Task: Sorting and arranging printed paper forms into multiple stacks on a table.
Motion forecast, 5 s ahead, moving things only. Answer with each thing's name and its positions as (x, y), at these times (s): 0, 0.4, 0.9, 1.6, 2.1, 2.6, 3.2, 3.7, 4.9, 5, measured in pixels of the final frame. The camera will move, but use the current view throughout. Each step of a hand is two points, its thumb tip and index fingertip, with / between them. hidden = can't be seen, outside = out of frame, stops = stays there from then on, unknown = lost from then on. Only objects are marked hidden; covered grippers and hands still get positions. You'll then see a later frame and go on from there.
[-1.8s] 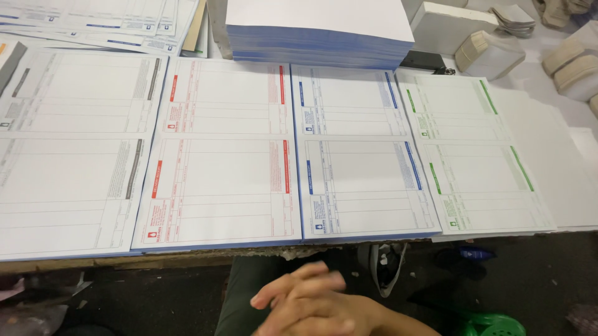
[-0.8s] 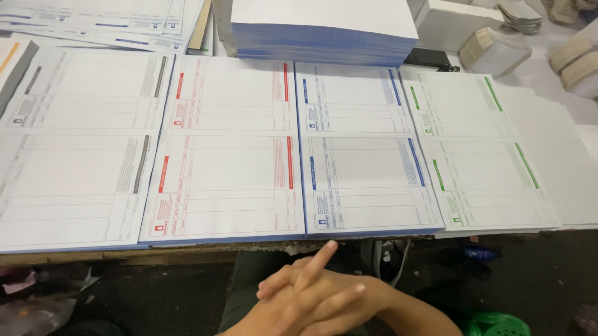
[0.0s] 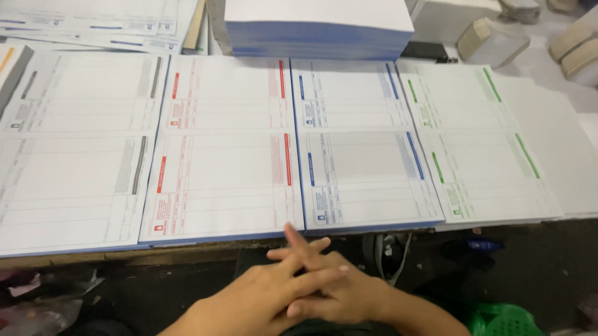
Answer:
orange-printed form set: (7, 63) (7, 63) (7, 63) outside outside outside outside outside outside outside
left hand: (309, 309)/(340, 264) (85, 296)/(101, 317) outside outside (67, 214)/(82, 199) (28, 219)/(19, 226) outside outside (69, 213)/(68, 205) (119, 220)/(102, 203)
right hand: (291, 306)/(292, 217) (379, 215)/(375, 219) (395, 181)/(391, 200) (399, 183)/(394, 199) (403, 184)/(397, 192) (401, 181)/(396, 191) (400, 180)/(395, 193) (399, 180)/(395, 193) (395, 175)/(391, 190) (394, 176)/(389, 190)

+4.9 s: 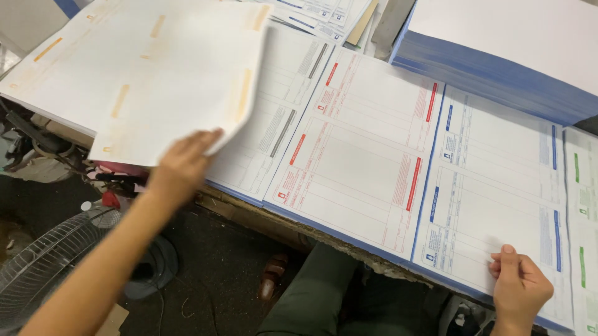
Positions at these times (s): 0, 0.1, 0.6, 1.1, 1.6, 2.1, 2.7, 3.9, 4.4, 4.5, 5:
orange-printed form set: (182, 75) (218, 75) (232, 84) (261, 97) (231, 96) (233, 98) (238, 88) (322, 139) (334, 137) (335, 134) (355, 141)
left hand: (212, 148)/(215, 142) (244, 171)/(239, 152) (250, 183)/(234, 158) (228, 178)/(234, 167) (221, 190)/(223, 185) (226, 191)/(220, 188) (217, 175)/(213, 173) (327, 223)/(345, 212) (346, 214)/(342, 210) (344, 204)/(340, 200) (349, 199)/(351, 202)
right hand: (508, 246)/(494, 258) (507, 246)/(492, 258) (502, 247)/(490, 256) (493, 250)/(484, 254) (485, 251)/(482, 255) (487, 256)/(487, 259) (483, 250)/(482, 255) stops

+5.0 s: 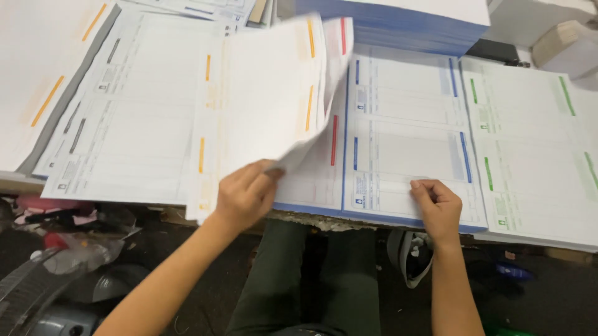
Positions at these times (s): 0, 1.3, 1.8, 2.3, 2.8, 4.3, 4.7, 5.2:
orange-printed form set: (262, 112) (415, 97) (396, 130) (400, 117) (404, 129) (537, 133) (534, 132) outside
left hand: (273, 169)/(274, 171) (350, 211)/(355, 198) (362, 201)/(361, 199) (349, 176)/(339, 141) (348, 173)/(339, 144) (348, 184)/(346, 157) (347, 183)/(345, 156) (306, 171)/(306, 150)
right hand: (415, 182)/(414, 184) (430, 167)/(438, 148) (401, 211)/(405, 195) (428, 193)/(440, 194) (438, 181)/(439, 187) (505, 213)/(526, 202) (506, 213)/(528, 197) outside

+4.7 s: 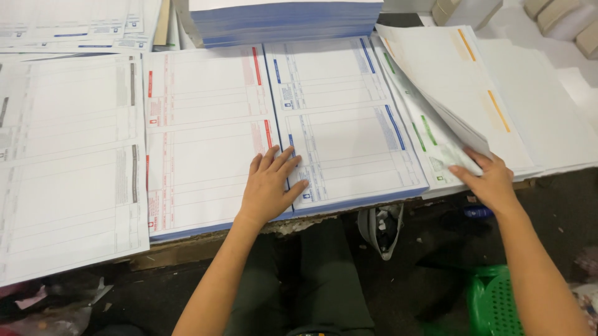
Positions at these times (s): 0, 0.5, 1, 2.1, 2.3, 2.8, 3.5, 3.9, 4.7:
orange-printed form set: (453, 93) (500, 77) (448, 114) (438, 133) (441, 130) (441, 133) (447, 134) (445, 136) (464, 118)
orange-printed form set: outside outside outside outside outside outside (175, 167) (191, 154) (271, 152)
gray-printed form sheet: (70, 159) (70, 159) (29, 174) outside outside outside hidden hidden hidden
left hand: (305, 183)/(296, 158) (259, 183)/(253, 163) (101, 204)/(76, 190) outside (47, 223)/(65, 207) (126, 233)/(106, 214) (248, 231)/(254, 218) (244, 206)/(241, 202) (331, 200)/(352, 182)
right hand: (451, 169)/(466, 150) (526, 150)/(528, 144) (457, 173)/(496, 141) (432, 196)/(423, 189) (431, 192)/(424, 187) (431, 194)/(423, 189) (431, 194)/(425, 188) (428, 198)/(421, 188) (486, 177)/(480, 166)

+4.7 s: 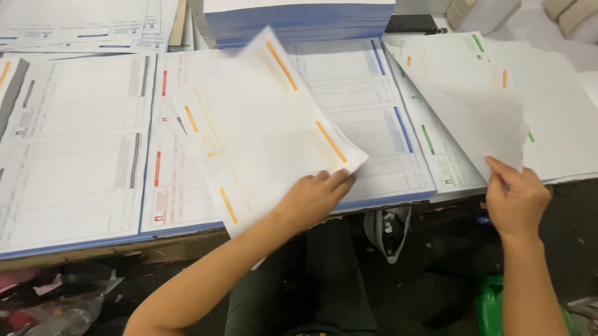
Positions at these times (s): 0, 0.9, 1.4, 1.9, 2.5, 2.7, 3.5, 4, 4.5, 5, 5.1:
orange-printed form set: (472, 112) (502, 116) (512, 120) (441, 104) (373, 127) (410, 97) (458, 107) (468, 91) (467, 89) (496, 95) (495, 95)
orange-printed form set: (266, 145) (334, 124) (347, 131) (345, 161) hidden hidden hidden hidden hidden hidden hidden
left hand: (330, 196)/(352, 178) (377, 158)/(369, 152) (396, 185)/(392, 178) (320, 217)/(353, 189) (326, 186)/(317, 152) (302, 169)/(295, 145) (306, 179)/(299, 156) stops
right hand: (494, 175)/(488, 163) (519, 166)/(517, 158) (524, 168)/(527, 155) (432, 171)/(417, 162) (406, 170)/(413, 136) (422, 174)/(413, 166) (493, 174)/(485, 171) (439, 173)/(474, 158) (441, 179)/(470, 151) (514, 159)/(523, 157) (508, 156)/(523, 162)

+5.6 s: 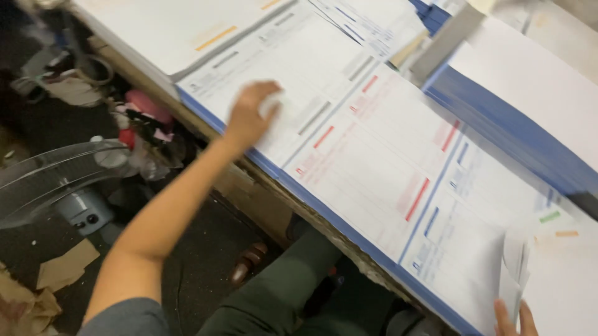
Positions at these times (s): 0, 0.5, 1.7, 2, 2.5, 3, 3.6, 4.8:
orange-printed form set: (556, 285) (500, 237) (575, 319) (576, 332) (578, 328) (580, 329) outside (594, 335)
orange-printed form set: (178, 23) (176, 12) (298, 76) (310, 81) (305, 80) (314, 81) (365, 146) (415, 171)
left hand: (276, 107)/(277, 92) (165, 72)/(159, 60) (264, 160)/(273, 147) (267, 147)/(270, 144) (259, 135)/(257, 132) (253, 108)/(247, 107) (345, 200)/(372, 197) (375, 211)/(369, 210)
right hand: (510, 302)/(527, 290) (496, 225)/(495, 211) outside/(498, 327) outside outside outside outside outside

